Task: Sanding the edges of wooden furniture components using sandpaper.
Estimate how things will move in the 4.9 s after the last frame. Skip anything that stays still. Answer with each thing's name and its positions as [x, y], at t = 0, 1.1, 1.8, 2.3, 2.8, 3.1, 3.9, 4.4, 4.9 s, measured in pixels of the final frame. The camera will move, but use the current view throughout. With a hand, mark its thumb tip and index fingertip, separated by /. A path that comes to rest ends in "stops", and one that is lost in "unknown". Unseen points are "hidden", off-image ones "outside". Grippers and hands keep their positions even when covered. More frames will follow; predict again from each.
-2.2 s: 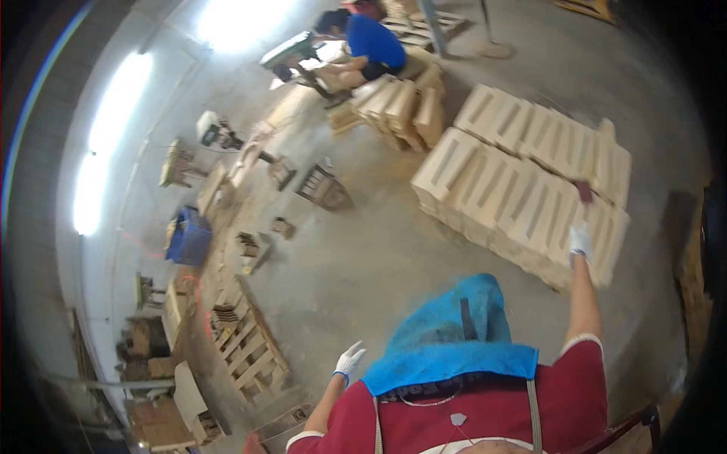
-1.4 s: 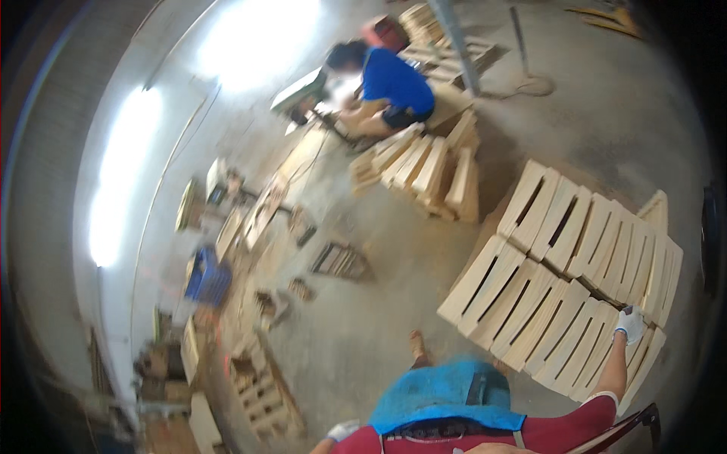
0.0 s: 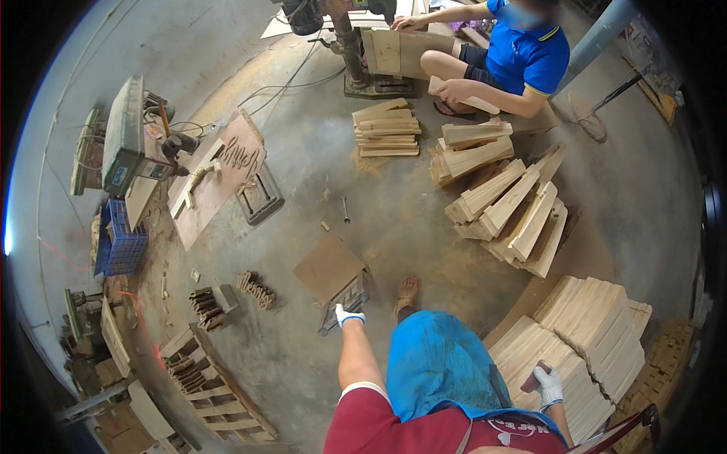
dark red sandpaper: [534, 379] [519, 319] [508, 311] [525, 295] [505, 294] [502, 281] [523, 260] [517, 263] [530, 283]
small low stool with brown seat: [334, 280] [353, 330] [353, 330] hidden hidden hidden hidden hidden hidden
left hand: [330, 298]/[342, 298] [373, 286]/[362, 283] [421, 278]/[416, 285] [513, 284]/[515, 280] [518, 290]/[516, 287] [578, 228]/[582, 211] [575, 198]/[562, 183] [570, 194]/[563, 177] [533, 235]/[558, 255]
right hand: [536, 366]/[539, 363] [524, 299]/[526, 300] [517, 309]/[514, 306] [531, 297]/[531, 291] [506, 293]/[504, 287] [505, 281]/[500, 280] [520, 266]/[519, 261] [515, 268]/[516, 260] [528, 284]/[530, 282]

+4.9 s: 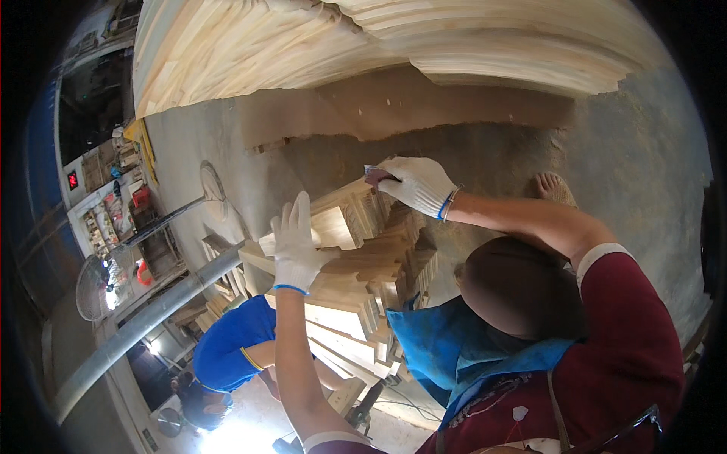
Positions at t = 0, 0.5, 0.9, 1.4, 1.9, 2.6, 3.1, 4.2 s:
dark red sandpaper: [378, 177] [384, 230] [396, 205] [407, 183] [415, 168] [414, 161] [413, 183] hidden
right hand: [382, 184]/[378, 175] [389, 236]/[397, 230] [380, 235]/[384, 233] [382, 232]/[383, 229] [421, 175]/[424, 176] [419, 166]/[424, 165] [413, 183]/[413, 180] [372, 235]/[372, 234]

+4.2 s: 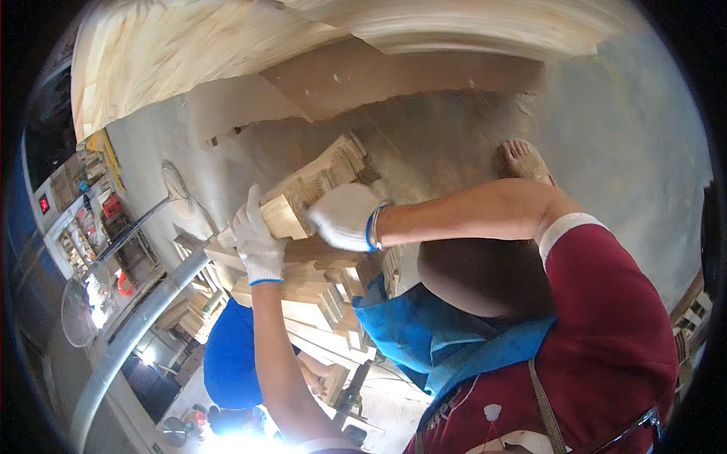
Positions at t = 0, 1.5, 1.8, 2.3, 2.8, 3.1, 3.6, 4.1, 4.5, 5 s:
dark red sandpaper: hidden [374, 165] [348, 152] [366, 179] [380, 136] [354, 143] [357, 141] [362, 147] [377, 174] [326, 181]
right hand: [326, 220]/[326, 219] [380, 169]/[384, 171] [356, 154]/[357, 155] [367, 176]/[366, 172] [381, 141]/[381, 137] [359, 147]/[358, 145] [361, 141]/[363, 139] [366, 152]/[367, 152] [376, 177]/[378, 175] [333, 189]/[334, 186]

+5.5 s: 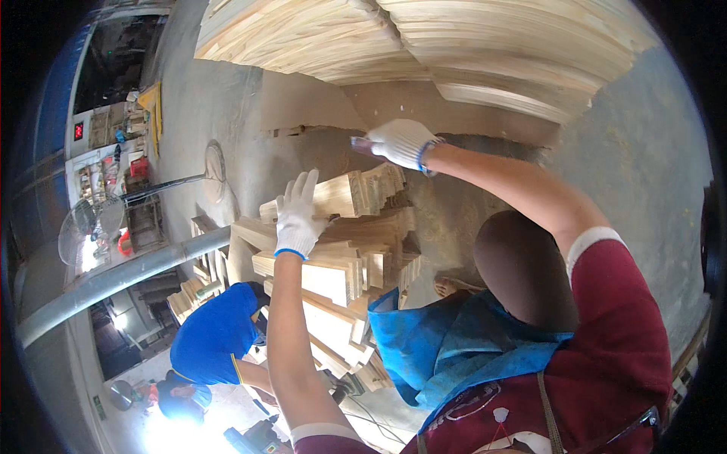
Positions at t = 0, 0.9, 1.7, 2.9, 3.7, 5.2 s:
dark red sandpaper: [363, 145] hidden hidden [357, 177] [407, 239] hidden
left hand: [324, 220]/[312, 173] [361, 201]/[329, 188] [345, 185]/[352, 190] [470, 375]/[469, 353] [314, 324]/[317, 302] [305, 271]/[324, 259]
right hand: [377, 148]/[377, 147] [344, 175]/[337, 175] [387, 128]/[382, 132] [362, 175]/[357, 164] [409, 240]/[409, 236] [320, 248]/[326, 243]

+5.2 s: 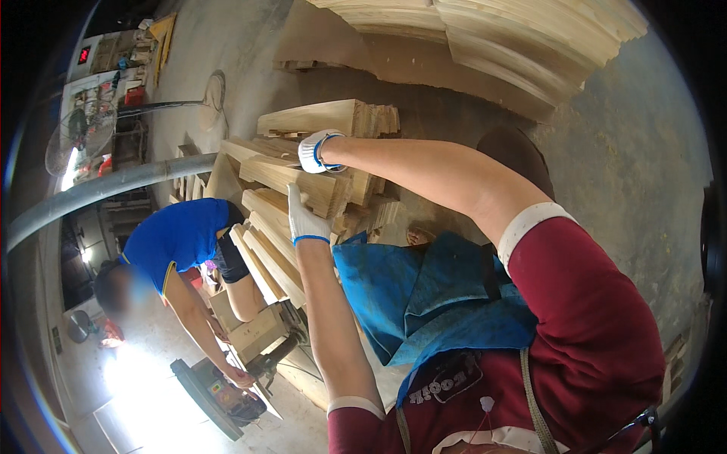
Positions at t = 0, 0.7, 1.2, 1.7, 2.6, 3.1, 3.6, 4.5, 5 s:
dark red sandpaper: hidden hidden hidden [297, 167] [301, 167] [312, 160] hidden hidden [349, 160]
left hand: [289, 183]/[310, 178] [281, 183]/[299, 174] [288, 184]/[303, 175] [292, 179]/[306, 171] [292, 186]/[311, 178] [287, 207]/[314, 194] [381, 204]/[363, 186] [395, 202]/[375, 181] [388, 210]/[368, 192]
right hand: [309, 166]/[314, 164] [298, 167]/[299, 163] [303, 167]/[308, 167] [305, 166]/[312, 167] [310, 169]/[320, 171] [331, 163]/[334, 164] [364, 165]/[357, 164] [353, 171]/[353, 171] [355, 169]/[356, 166]

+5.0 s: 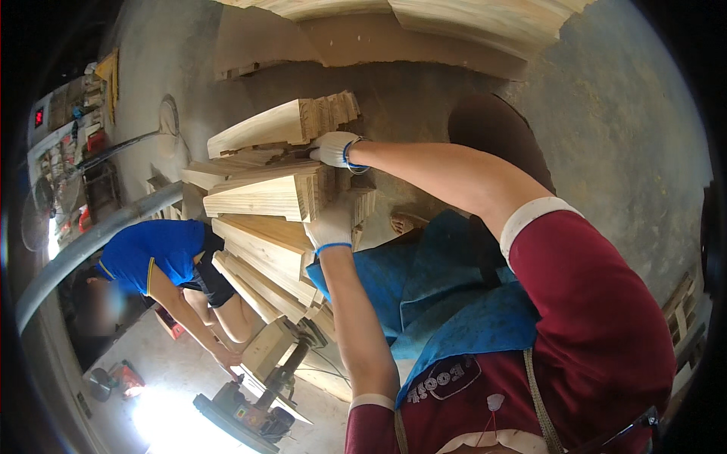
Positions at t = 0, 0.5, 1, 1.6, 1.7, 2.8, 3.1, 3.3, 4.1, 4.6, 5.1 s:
dark red sandpaper: [304, 152] [359, 173] hidden hidden hidden [332, 176] [337, 180] [339, 184] [331, 177] [347, 160] [358, 150]
left hand: [352, 192]/[329, 179] [223, 212]/[215, 202] [260, 161]/[235, 159] unknown
right hand: [311, 159]/[313, 157] [354, 178]/[356, 175] [324, 197]/[328, 197] [330, 198]/[332, 197] [319, 205]/[321, 204] [340, 186]/[340, 184] [342, 188]/[343, 188] [343, 190]/[343, 189] [343, 175]/[339, 180] [316, 195]/[322, 193] [364, 152]/[367, 154]

